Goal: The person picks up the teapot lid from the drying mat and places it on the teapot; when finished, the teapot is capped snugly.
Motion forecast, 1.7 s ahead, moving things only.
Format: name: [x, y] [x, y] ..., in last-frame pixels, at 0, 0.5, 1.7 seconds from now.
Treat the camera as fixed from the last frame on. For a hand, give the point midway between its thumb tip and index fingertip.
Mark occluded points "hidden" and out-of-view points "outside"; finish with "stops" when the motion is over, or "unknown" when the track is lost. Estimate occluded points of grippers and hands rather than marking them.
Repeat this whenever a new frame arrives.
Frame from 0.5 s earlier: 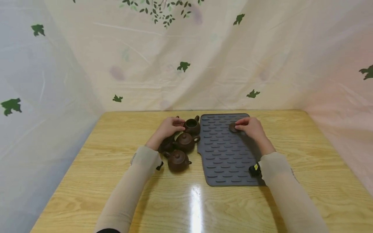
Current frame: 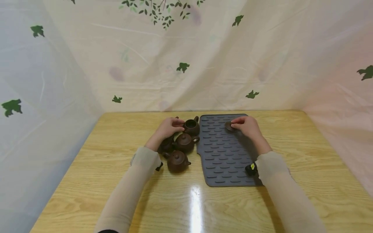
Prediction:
brown clay teapot lid: [230, 126] [222, 123] hidden
right hand: [232, 123] [223, 120] unknown

